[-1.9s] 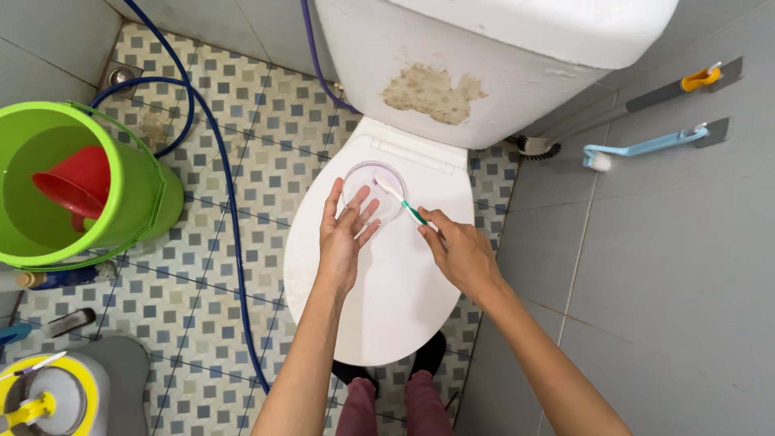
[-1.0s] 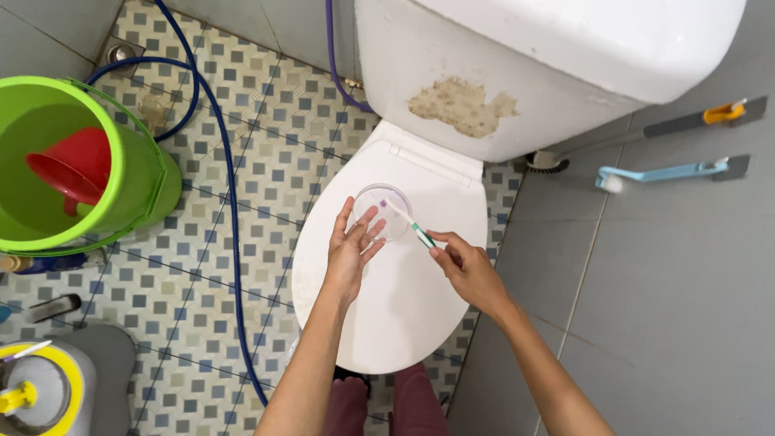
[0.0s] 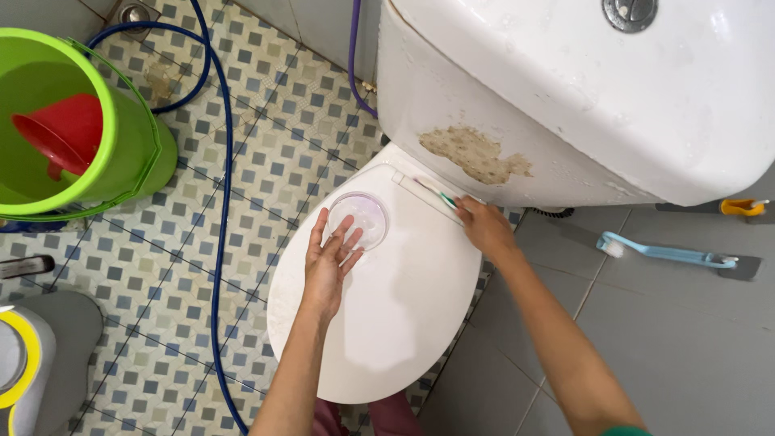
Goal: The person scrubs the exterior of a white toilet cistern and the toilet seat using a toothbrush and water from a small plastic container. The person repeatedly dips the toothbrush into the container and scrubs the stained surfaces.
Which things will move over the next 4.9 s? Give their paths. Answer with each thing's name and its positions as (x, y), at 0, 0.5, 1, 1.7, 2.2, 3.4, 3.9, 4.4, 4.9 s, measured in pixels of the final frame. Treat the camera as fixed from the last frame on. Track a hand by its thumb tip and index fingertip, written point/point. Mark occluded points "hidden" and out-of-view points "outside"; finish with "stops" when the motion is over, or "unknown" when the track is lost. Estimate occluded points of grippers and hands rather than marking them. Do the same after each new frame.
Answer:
green and white toothbrush: (447, 200) (441, 196) (423, 182) (441, 206) (444, 206) (467, 222) (485, 233) (479, 229) (461, 221)
small clear round plastic container: (357, 222) (362, 210) (361, 209) (358, 216) (362, 221) (373, 221) (383, 222) (388, 227) (384, 228)
left hand: (337, 232)/(326, 210) (342, 221)/(330, 198) (341, 220)/(331, 197) (337, 229)/(324, 205) (339, 235)/(327, 210) (350, 231)/(341, 206) (360, 230)/(353, 204) stops
right hand: (455, 209)/(455, 205) (451, 204)/(449, 196) (432, 192)/(431, 187) (443, 215)/(442, 208) (448, 217)/(447, 215) (469, 232)/(468, 232) (484, 244)/(485, 237) (481, 243)/(478, 239) (463, 234)/(464, 228)

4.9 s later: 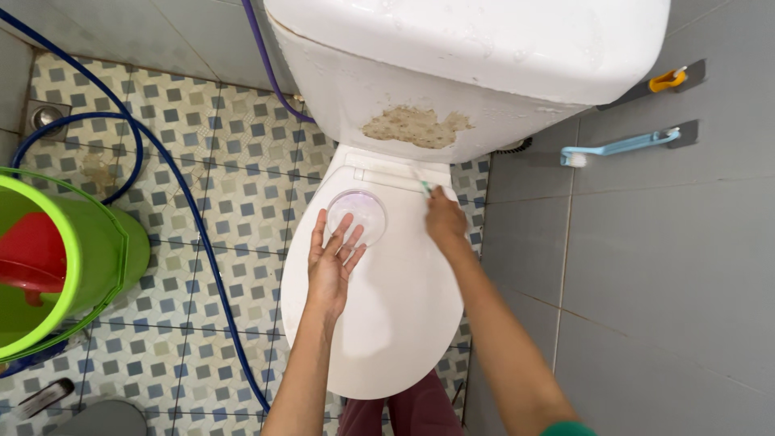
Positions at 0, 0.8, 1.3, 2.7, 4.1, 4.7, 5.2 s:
green and white toothbrush: (429, 191) (470, 191) (462, 194) (432, 186) (481, 200) stops
small clear round plastic container: (356, 219) (353, 222) (352, 222) (373, 228) (384, 232) (372, 231) (361, 232)
left hand: (337, 232)/(324, 210) (334, 238)/(320, 216) (333, 238)/(317, 217) (357, 246)/(338, 225) (368, 250)/(348, 230) (356, 251)/(336, 231) (344, 251)/(325, 232)
right hand: (434, 202)/(434, 197) (480, 191)/(477, 194) (471, 195)/(471, 200) (447, 191)/(448, 192) (486, 201)/(491, 204) stops

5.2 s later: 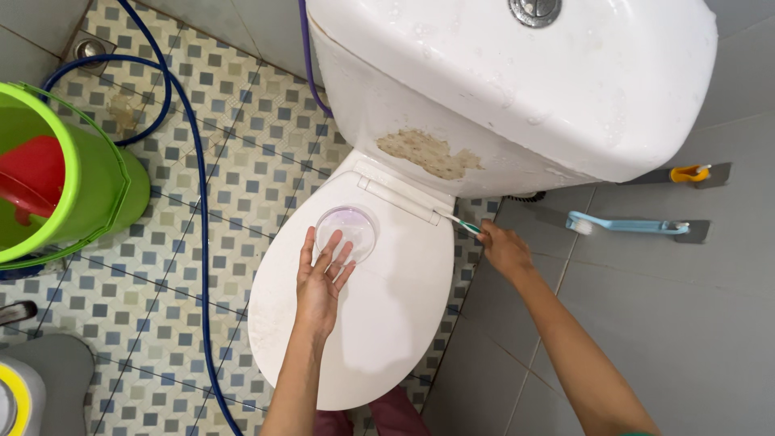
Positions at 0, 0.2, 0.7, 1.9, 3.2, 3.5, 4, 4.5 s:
green and white toothbrush: (471, 229) (441, 208) (458, 217) (399, 185) (361, 156) stops
small clear round plastic container: (346, 235) (351, 236) (353, 233) (332, 219) (286, 194) (278, 193) (280, 196) (283, 199)
left hand: (325, 251)/(311, 227) (329, 251)/(316, 228) (331, 248)/(320, 225) (310, 234)/(301, 212) (262, 204)/(257, 184) (251, 204)/(248, 183) unknown
right hand: (477, 231)/(485, 237) (451, 215)/(455, 216) (467, 223)/(474, 226) (411, 193)/(412, 201) (382, 159)/(376, 146) (376, 163)/(378, 154) (373, 167)/(374, 159) (371, 169)/(378, 170)

